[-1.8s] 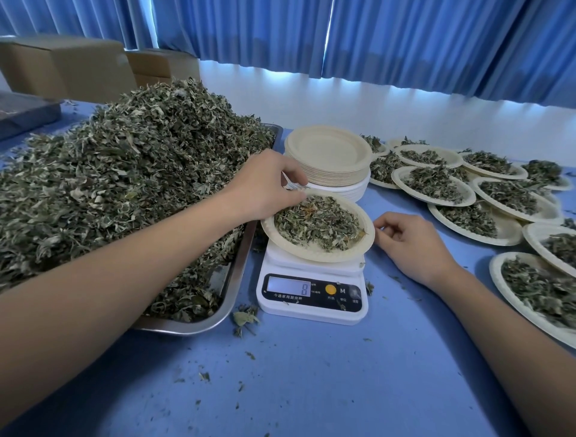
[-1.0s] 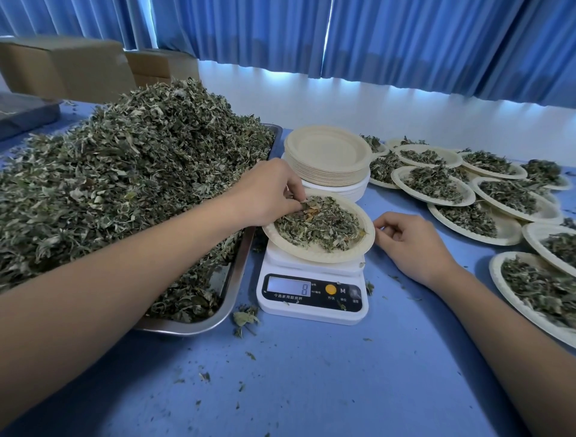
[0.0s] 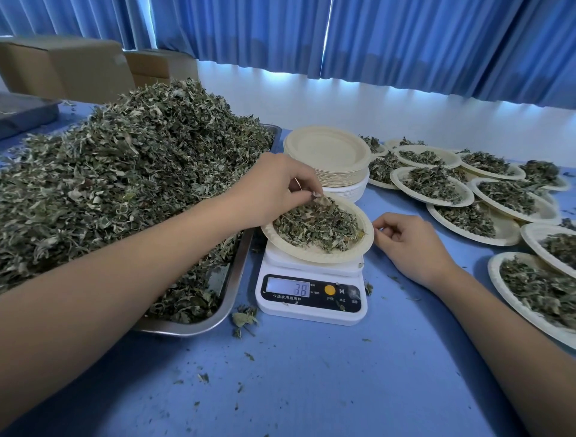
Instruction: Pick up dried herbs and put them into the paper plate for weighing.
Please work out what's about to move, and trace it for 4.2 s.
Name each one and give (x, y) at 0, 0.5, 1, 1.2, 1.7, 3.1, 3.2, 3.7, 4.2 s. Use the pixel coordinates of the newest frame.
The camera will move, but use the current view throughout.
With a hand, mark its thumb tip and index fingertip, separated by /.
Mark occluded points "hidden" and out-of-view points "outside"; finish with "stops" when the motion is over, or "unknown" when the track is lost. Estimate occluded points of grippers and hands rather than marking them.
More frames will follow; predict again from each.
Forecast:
pinch of brownish dried herbs: (320, 200) (305, 166) hidden hidden hidden hidden hidden hidden hidden
pinch of dried herbs: hidden hidden hidden hidden hidden (323, 185) (322, 183) (318, 177) (266, 144)
left hand: (309, 195)/(319, 194) (298, 172)/(300, 165) (229, 187)/(236, 191) (224, 178)/(247, 165) (347, 212)/(354, 204) (320, 190)/(320, 177) (321, 191)/(319, 177) (315, 184)/(312, 170) (261, 152)/(263, 146)

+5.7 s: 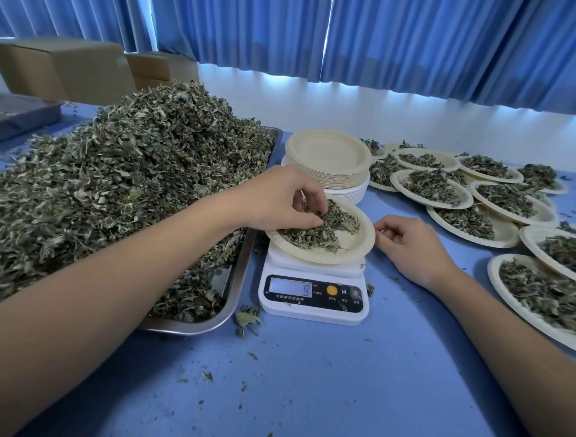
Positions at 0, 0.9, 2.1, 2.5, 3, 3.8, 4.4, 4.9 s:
pinch of dried herbs: hidden hidden hidden (336, 217) (339, 216) (279, 177) hidden hidden
left hand: (320, 222)/(325, 214) (317, 216)/(326, 217) (246, 184)/(253, 179) (328, 195)/(332, 185) (334, 212)/(338, 205) (269, 172)/(274, 164) (230, 200)/(232, 198) (252, 180)/(253, 179)

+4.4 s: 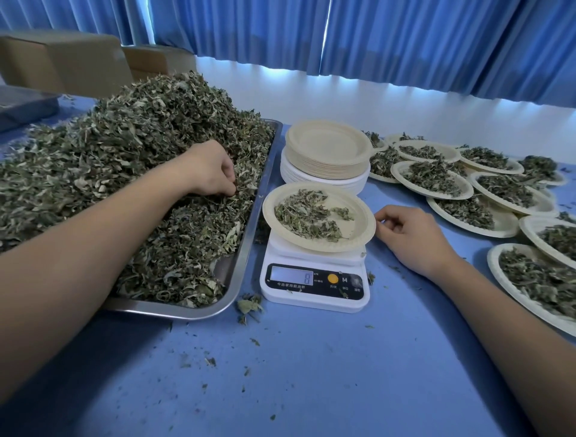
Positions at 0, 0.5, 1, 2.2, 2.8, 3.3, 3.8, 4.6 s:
pinch of dried herbs: hidden hidden hidden (331, 227) (331, 226) (323, 187) hidden hidden
left hand: (230, 191)/(232, 189) (253, 170)/(254, 170) (243, 194)/(247, 186) (335, 234)/(342, 215) (326, 223)/(334, 223) (316, 189)/(318, 180) (243, 194)/(252, 196) (244, 200)/(247, 184)

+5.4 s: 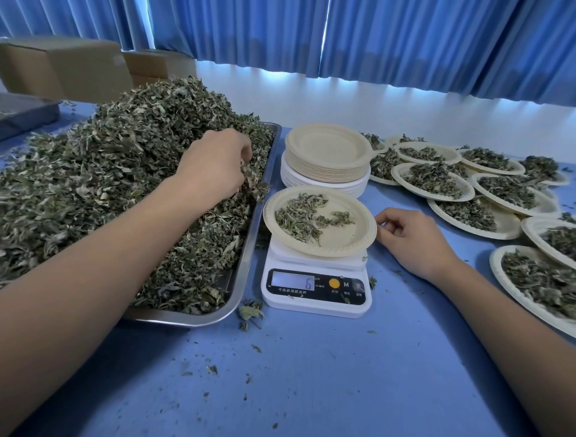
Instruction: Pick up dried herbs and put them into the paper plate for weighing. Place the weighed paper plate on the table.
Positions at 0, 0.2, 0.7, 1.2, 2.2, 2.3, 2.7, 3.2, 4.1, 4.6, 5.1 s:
beige paper plate with herbs: (320, 222) (320, 222) (320, 222) (320, 222) (320, 222) (320, 222) (320, 222) (320, 222) (457, 165) (453, 156) (452, 156)
dangling clump of dried herbs: (253, 180) (252, 178) (247, 158) (312, 173) (318, 211) (318, 211) (318, 211) (318, 211) hidden hidden hidden
left hand: (237, 172)/(248, 160) (232, 158)/(247, 155) (233, 145)/(247, 143) (303, 165)/(309, 154) (246, 212)/(249, 196) (244, 217)/(245, 202) (223, 183)/(234, 186) (283, 188)/(275, 192) (414, 164)/(413, 160) (424, 154)/(423, 151) (365, 121)/(369, 128)
right hand: (374, 229)/(371, 233) (373, 229)/(371, 234) (373, 228)/(372, 234) (374, 227)/(372, 234) (374, 227)/(372, 233) (374, 227)/(371, 233) (373, 227)/(371, 233) (376, 203)/(379, 237) (493, 169)/(495, 179) (483, 164)/(496, 161) (376, 130)/(377, 134)

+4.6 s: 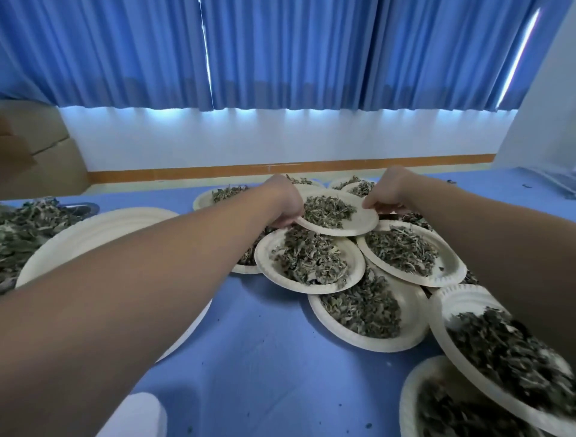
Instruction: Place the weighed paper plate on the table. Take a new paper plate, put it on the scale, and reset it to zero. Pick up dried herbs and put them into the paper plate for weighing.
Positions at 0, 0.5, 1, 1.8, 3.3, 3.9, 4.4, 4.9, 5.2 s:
beige paper plate: (99, 239) (99, 239) (94, 270) (56, 271) outside stops
left hand: (299, 211)/(295, 211) (157, 217)/(173, 223) (41, 330)/(70, 310) (35, 306)/(62, 290) outside outside outside outside outside
right hand: (370, 208)/(381, 206) (178, 229)/(180, 236) (73, 319)/(96, 321) (26, 302)/(94, 280) outside outside outside (218, 387)/(231, 423) (212, 379)/(216, 414)

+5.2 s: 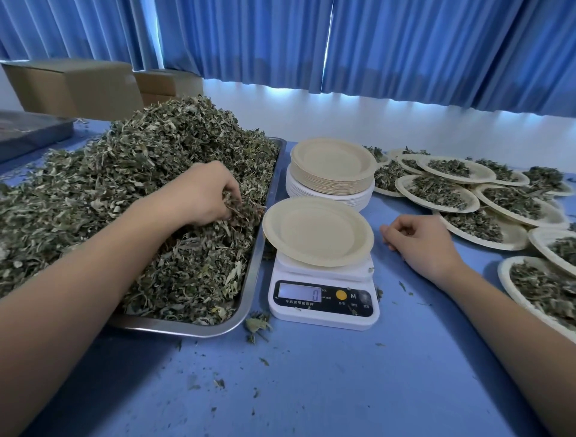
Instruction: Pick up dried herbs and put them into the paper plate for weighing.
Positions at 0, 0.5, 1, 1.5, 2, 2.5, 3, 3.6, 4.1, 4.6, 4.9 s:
handful of dried herbs: (241, 211) (272, 172) (321, 222) stops
pinch of dried herbs: hidden hidden hidden hidden hidden (241, 205) (269, 178) (305, 210) (305, 210) (305, 210) hidden
small bunch of dried herbs: hidden hidden hidden hidden hidden hidden hidden hidden (253, 208) (248, 175) (296, 181)
left hand: (233, 216)/(243, 201) (287, 179)/(290, 157) (337, 223)/(342, 208) (248, 236)/(259, 217) (238, 230)/(243, 218) (243, 211)/(247, 206) (278, 186)/(281, 178) (243, 225)/(244, 208) (240, 209)/(256, 198) (241, 183)/(249, 177) (308, 192)/(307, 178)

